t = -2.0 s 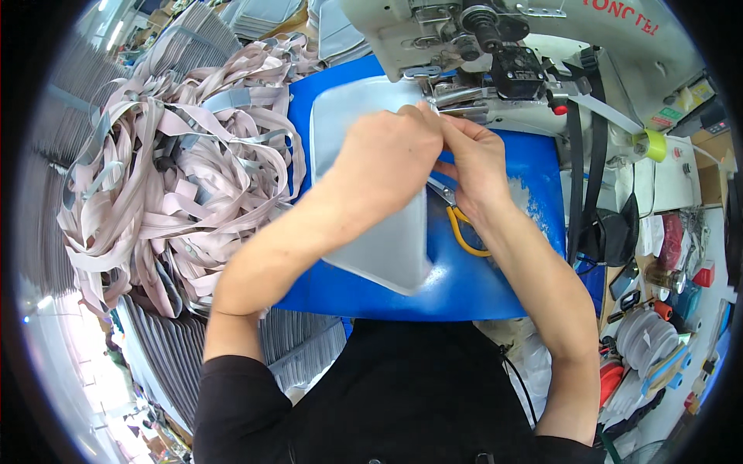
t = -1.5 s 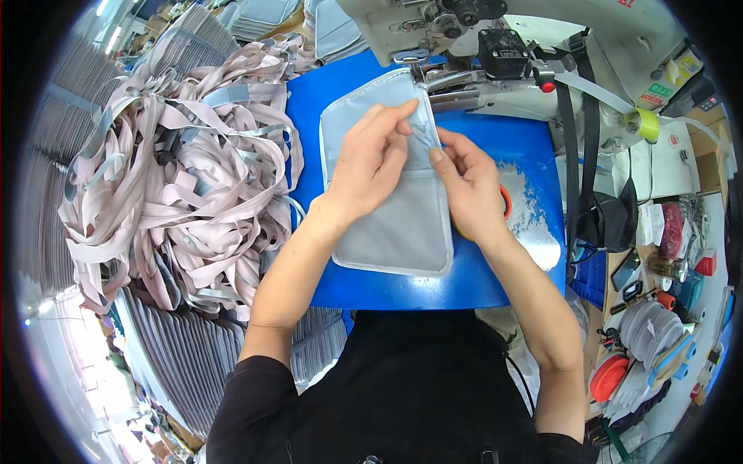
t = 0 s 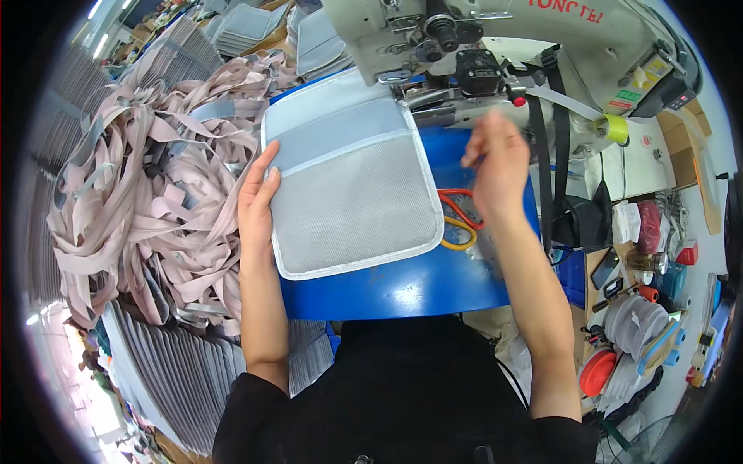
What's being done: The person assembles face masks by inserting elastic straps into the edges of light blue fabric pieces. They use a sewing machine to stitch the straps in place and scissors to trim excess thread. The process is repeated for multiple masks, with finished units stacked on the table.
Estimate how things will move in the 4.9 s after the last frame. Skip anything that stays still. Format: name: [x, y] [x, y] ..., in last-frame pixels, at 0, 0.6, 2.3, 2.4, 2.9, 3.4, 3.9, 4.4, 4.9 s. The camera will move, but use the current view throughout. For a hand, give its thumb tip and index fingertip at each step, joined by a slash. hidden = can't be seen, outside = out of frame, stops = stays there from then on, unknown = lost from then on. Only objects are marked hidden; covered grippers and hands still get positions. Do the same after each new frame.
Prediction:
grey and pink fabric pouch with mesh pocket: [352, 180] [338, 159] [332, 143] [329, 145] [235, 147] [387, 245] stops
light blue fabric panel: hidden hidden hidden hidden hidden [136, 409] [232, 313] [341, 296] [367, 297]
scissors with red and yellow handles: [447, 211] [447, 211] [451, 196] [429, 176] [488, 198] [484, 192] stops
left hand: [276, 171]/[275, 145] [275, 145]/[270, 117] [294, 161]/[289, 152] [291, 163]/[287, 156] [273, 239]/[268, 214] [137, 347]/[111, 339] [279, 374]/[269, 358] [297, 198]/[287, 213] [320, 236]/[321, 237]
right hand: [488, 116]/[474, 127] [420, 162]/[405, 148] [448, 233]/[453, 184] [420, 207]/[431, 166] [496, 223]/[506, 189] [487, 205]/[482, 183] [275, 379]/[243, 318] [347, 267]/[358, 263] [395, 245]/[407, 245]

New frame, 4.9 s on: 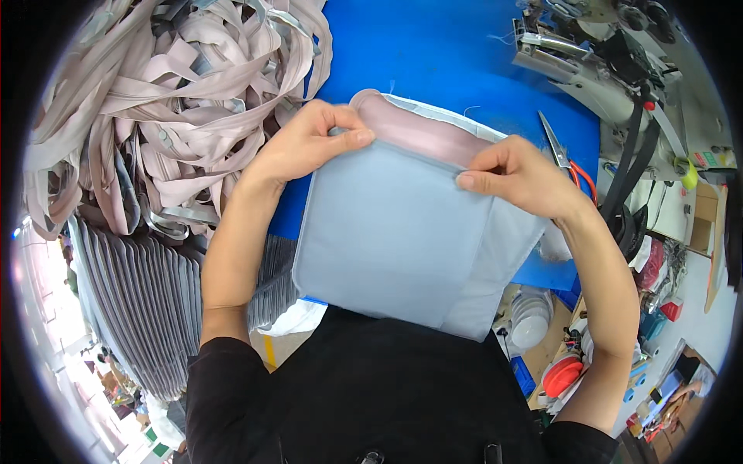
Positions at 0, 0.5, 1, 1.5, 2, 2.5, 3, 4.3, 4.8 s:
grey and pink fabric pouch with mesh pocket: [427, 137] [428, 121] [468, 183] [494, 160] hidden hidden hidden hidden hidden
light blue fabric panel: [409, 238] [421, 208] [441, 251] [456, 228] [425, 116] [428, 97] [453, 74] [471, 20] [466, 21]
left hand: [369, 145]/[366, 148] [372, 113]/[371, 110] [405, 188]/[387, 177] [425, 128]/[413, 122] [492, 15]/[485, 5] outside outside [513, 96]/[529, 93] [493, 116]/[516, 85]
right hand: [463, 185]/[471, 189] [479, 155]/[483, 148] [528, 216]/[539, 212] [540, 205]/[553, 201] [519, 122]/[506, 120] [528, 90]/[510, 89] [536, 97]/[517, 95] [525, 88]/[511, 75] [517, 45]/[507, 47]

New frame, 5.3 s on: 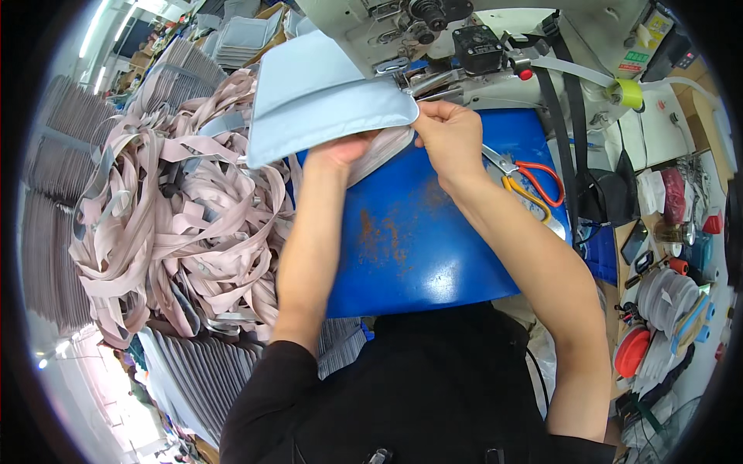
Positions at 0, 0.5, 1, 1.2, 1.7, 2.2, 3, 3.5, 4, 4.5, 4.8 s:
grey and pink fabric pouch with mesh pocket: [381, 153] [347, 151] [393, 148] [384, 170] [358, 169] [363, 172] [430, 203] [433, 147] [381, 159] [336, 172] [350, 184]
light blue fabric panel: [319, 99] [333, 105] [330, 113] [322, 109] [358, 94] [305, 88] [331, 150] [354, 145] [324, 123] [328, 149] [363, 99]
left hand: [338, 87]/[358, 83] [406, 180]/[400, 183] [397, 159]/[393, 131] [388, 141]/[385, 123] [315, 120]/[379, 98] [338, 124]/[377, 100] [405, 142]/[406, 109] [412, 188]/[430, 160] [402, 145]/[419, 119] [405, 177]/[421, 157] [344, 134]/[387, 99]
right hand: [400, 107]/[407, 111] [404, 117]/[404, 115] [410, 130]/[405, 119] [407, 131]/[402, 122] [412, 134]/[404, 122] [407, 119]/[402, 113] [407, 118]/[404, 108] [434, 173]/[424, 162] [408, 114]/[406, 109] [406, 126]/[408, 113] [407, 132]/[398, 115]

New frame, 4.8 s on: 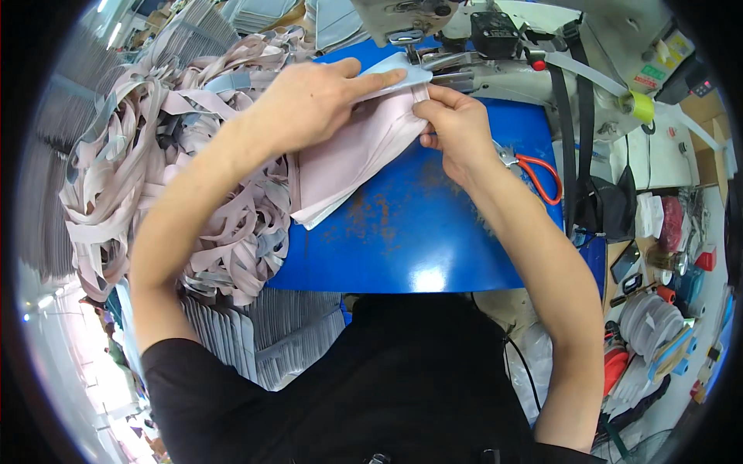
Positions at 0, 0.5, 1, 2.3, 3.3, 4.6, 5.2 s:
grey and pink fabric pouch with mesh pocket: [351, 151] [346, 160] [433, 214] hidden [362, 121] [424, 143] [428, 131]
light blue fabric panel: [377, 70] [360, 46] [348, 132] [330, 73] [301, 42] [355, 120] [355, 122]
left hand: [352, 99]/[401, 71] [364, 90]/[400, 72] [430, 120]/[428, 99] [403, 116]/[428, 90] [352, 88]/[386, 72] [398, 172]/[399, 143] [402, 172]/[409, 164]
right hand: [416, 109]/[409, 92] [417, 92]/[415, 89] [427, 118]/[421, 106] [421, 97]/[415, 94] [420, 95]/[419, 90] [421, 165]/[441, 122] [433, 143]/[438, 120]

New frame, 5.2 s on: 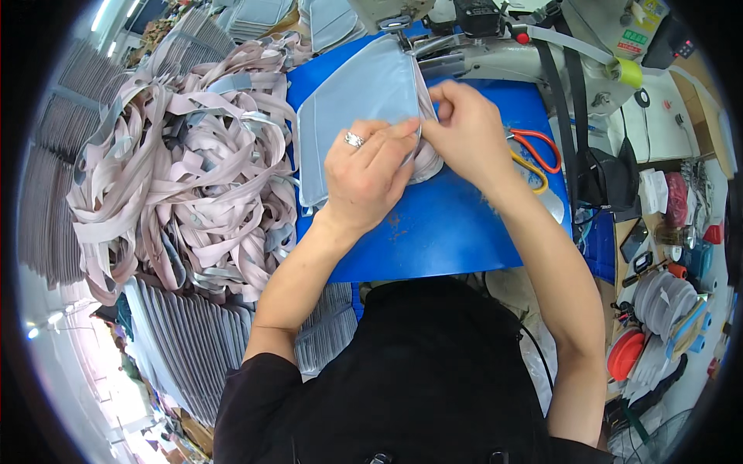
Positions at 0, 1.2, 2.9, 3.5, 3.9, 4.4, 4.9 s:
grey and pink fabric pouch with mesh pocket: [425, 110] [388, 102] [360, 196] hidden hidden hidden hidden
light blue fabric panel: [354, 107] [347, 60] [313, 101] [385, 139] [370, 141] [367, 135] [361, 127]
left hand: [403, 151]/[408, 140] [359, 105]/[389, 60] [396, 91]/[400, 68] [336, 127]/[315, 99] [312, 143]/[306, 124] [297, 123]/[292, 104] [308, 152]/[292, 129]
right hand: [431, 123]/[435, 102] [408, 85]/[410, 77] [412, 73]/[414, 77] [430, 113]/[430, 99] [428, 85]/[414, 82] [524, 41]/[500, 54] [443, 130]/[432, 113]

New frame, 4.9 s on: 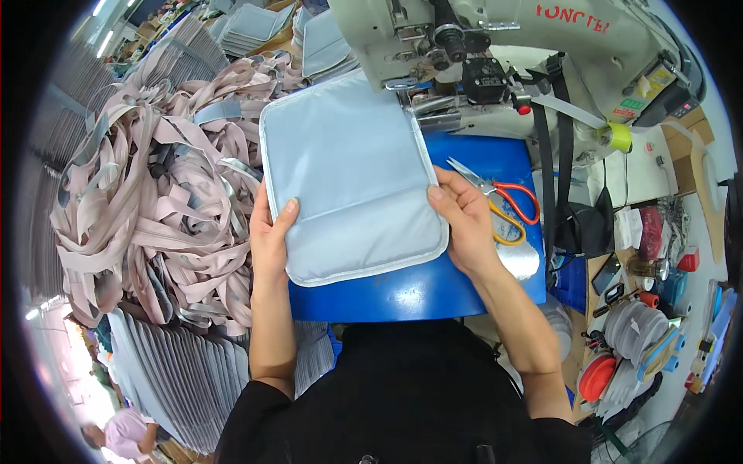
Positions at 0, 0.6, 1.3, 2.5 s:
grey and pink fabric pouch with mesh pocket: hidden [359, 195] [356, 217] hidden
light blue fabric panel: [351, 180] [339, 124] [326, 157] [333, 114]
scissors with red and yellow handles: [489, 190] [489, 190] [489, 190] [441, 194]
left hand: [297, 201]/[280, 171] [285, 129]/[279, 110] [302, 194]/[289, 176] [303, 124]/[288, 108]
right hand: [432, 191]/[421, 169] [531, 129]/[532, 110] [706, 97]/[700, 91] [436, 219]/[451, 192]

